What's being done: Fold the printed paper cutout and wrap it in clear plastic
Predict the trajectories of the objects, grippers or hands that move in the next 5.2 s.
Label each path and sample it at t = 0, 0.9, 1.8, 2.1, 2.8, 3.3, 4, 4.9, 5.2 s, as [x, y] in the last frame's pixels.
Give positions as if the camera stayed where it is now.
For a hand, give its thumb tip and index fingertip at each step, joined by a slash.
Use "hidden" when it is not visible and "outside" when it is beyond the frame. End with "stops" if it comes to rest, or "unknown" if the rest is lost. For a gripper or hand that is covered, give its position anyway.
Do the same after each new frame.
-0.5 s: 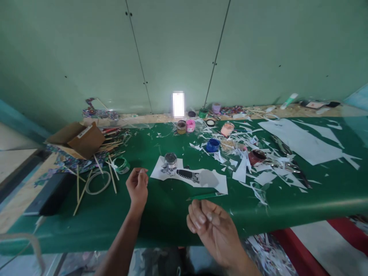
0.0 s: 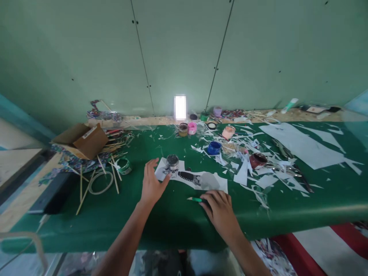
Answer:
printed paper cutout: [188, 177] [185, 171] [198, 157] [198, 155] [200, 156] [199, 156] [192, 187] [173, 192] [172, 190]
small jar of grey paint: [173, 163] [144, 161] [180, 172] [181, 171] [172, 160] [169, 155] stops
green craft knife: [198, 200] [202, 183] [207, 177] [207, 177] [208, 177] [208, 178] [201, 212] [200, 182] [208, 186]
dark patterned cutout: hidden [179, 175] [178, 177] [184, 177] [175, 163] [166, 160] [170, 160] stops
left hand: [169, 173]/[160, 160] [153, 161]/[144, 157] [182, 178]/[177, 165] [189, 181]/[170, 155] [177, 165]/[170, 156] [168, 162]/[156, 146] [143, 190]/[145, 187] [190, 202]/[194, 191] [191, 202]/[194, 191]
right hand: [203, 200]/[201, 200] [204, 183]/[201, 181] [210, 178]/[207, 172] [210, 176]/[207, 171] [211, 177]/[207, 171] [211, 177]/[207, 172] [212, 205]/[197, 200] [204, 185]/[202, 183] [214, 193]/[213, 192]

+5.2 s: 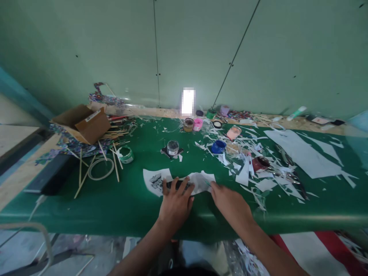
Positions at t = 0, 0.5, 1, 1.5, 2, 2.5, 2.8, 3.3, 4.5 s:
printed paper cutout: [175, 183] [174, 184] [173, 185] [171, 186] [168, 194] [166, 195] [166, 195] [167, 195] [165, 200]
green craft knife: [208, 182] [213, 182] [231, 203] [217, 194] [205, 182] [196, 178] [195, 178] [216, 199] [196, 180]
right hand: [214, 190]/[213, 189] [220, 188]/[220, 189] [237, 210]/[235, 208] [224, 201]/[221, 199] [210, 191]/[205, 181] [200, 184]/[195, 176] [201, 187]/[195, 177] [224, 210]/[216, 197] [200, 187]/[196, 181]

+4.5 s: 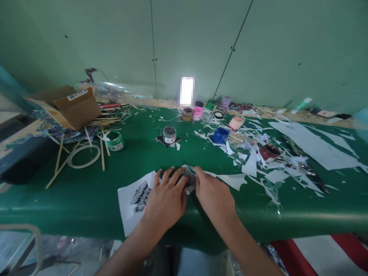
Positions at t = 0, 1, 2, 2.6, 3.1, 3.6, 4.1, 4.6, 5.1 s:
printed paper cutout: [155, 192] [155, 191] [167, 165] [162, 191] [167, 187] [166, 188] [160, 192] [161, 194] [162, 196]
green craft knife: [193, 170] [221, 192] [232, 170] [236, 198] [196, 180] [218, 194] [199, 186] [222, 202] [197, 184]
long white paper offcut: [232, 180] [232, 180] [242, 156] [238, 171] stops
left hand: [183, 188]/[188, 179] [189, 208]/[190, 184] [177, 174]/[178, 171] [188, 206]/[188, 193] [189, 201]/[194, 188] [189, 200]/[193, 188] [188, 201]/[193, 192] [191, 200]/[192, 190] [193, 206]/[195, 191]
right hand: [198, 177]/[194, 172] [222, 199]/[219, 189] [224, 171]/[228, 177] [231, 197]/[228, 184] [204, 189]/[196, 183] [223, 203]/[216, 195] [206, 195]/[198, 187] [227, 211]/[220, 201] [206, 195]/[199, 188]

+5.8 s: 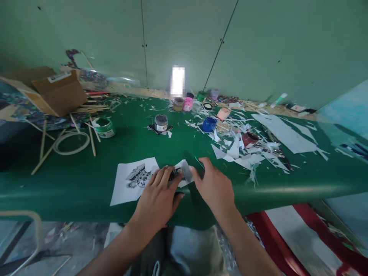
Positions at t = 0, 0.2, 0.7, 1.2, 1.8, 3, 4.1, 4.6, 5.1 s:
printed paper cutout: [153, 177] [151, 172] [149, 165] [162, 165] [152, 177] [152, 174] [158, 181] [160, 183] [163, 182]
green craft knife: [200, 163] [192, 160] [185, 166] [203, 152] hidden hidden [182, 145] [183, 157] [185, 170]
left hand: [179, 191]/[182, 175] [175, 192]/[179, 178] [169, 185]/[172, 179] [163, 175]/[170, 170] [152, 181]/[163, 172] [148, 181]/[165, 172] [157, 180]/[164, 171] [164, 179]/[170, 170] [164, 178]/[168, 168]
right hand: [193, 169]/[199, 164] [187, 164]/[193, 161] [184, 173]/[189, 165] [203, 156]/[202, 152] [161, 152]/[160, 152] [183, 159]/[183, 160] [185, 147]/[187, 149] [173, 162]/[175, 164] [192, 174]/[193, 177]

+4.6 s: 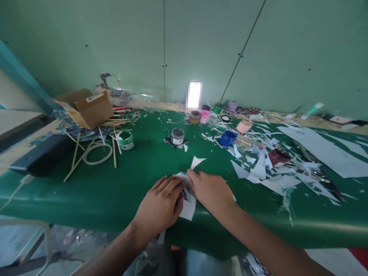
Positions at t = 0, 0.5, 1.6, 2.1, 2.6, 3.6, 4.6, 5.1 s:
printed paper cutout: [177, 199] [181, 199] [187, 211] [187, 211] [188, 211] [196, 207] [189, 200] [176, 200]
green craft knife: [202, 172] [204, 186] [190, 174] [207, 188] [204, 164] [219, 194] [222, 173] [215, 178]
left hand: [182, 196]/[187, 186] [182, 195]/[186, 184] [186, 195]/[187, 182] [186, 195]/[187, 184] [183, 199]/[185, 190] [188, 196]/[187, 187] [178, 192]/[179, 180] [173, 188]/[183, 186]
right hand: [191, 177]/[192, 179] [212, 193]/[213, 196] [196, 179]/[198, 182] [215, 193]/[216, 196] [203, 168]/[203, 164] [223, 198]/[224, 200] [222, 178]/[223, 178] [206, 187]/[200, 188]

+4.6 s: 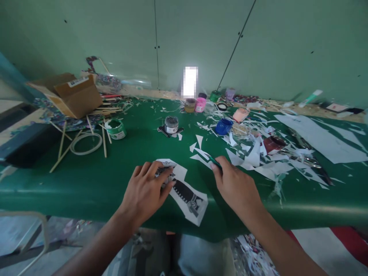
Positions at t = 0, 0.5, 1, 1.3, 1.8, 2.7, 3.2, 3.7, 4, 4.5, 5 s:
printed paper cutout: [180, 189] [167, 188] [165, 188] [180, 187] [181, 187] [173, 180] stops
green craft knife: [214, 161] [207, 167] [200, 173] [196, 176] [203, 186] [213, 170] [191, 176] [190, 177] [190, 176] [192, 177] [198, 177]
left hand: [169, 181]/[171, 169] [164, 177]/[175, 175] [163, 175]/[175, 175] [171, 178]/[172, 169] [171, 178]/[172, 170] [181, 195]/[186, 187] [184, 199]/[185, 184] stops
right hand: [214, 166]/[215, 166] [197, 175]/[192, 176] [201, 182]/[199, 185] [203, 180]/[201, 181] [209, 190]/[205, 188] [213, 175]/[210, 173] [196, 179]/[194, 177] [196, 180]/[194, 178] [196, 180]/[194, 178] [199, 180]/[199, 183] [205, 183]/[205, 186]

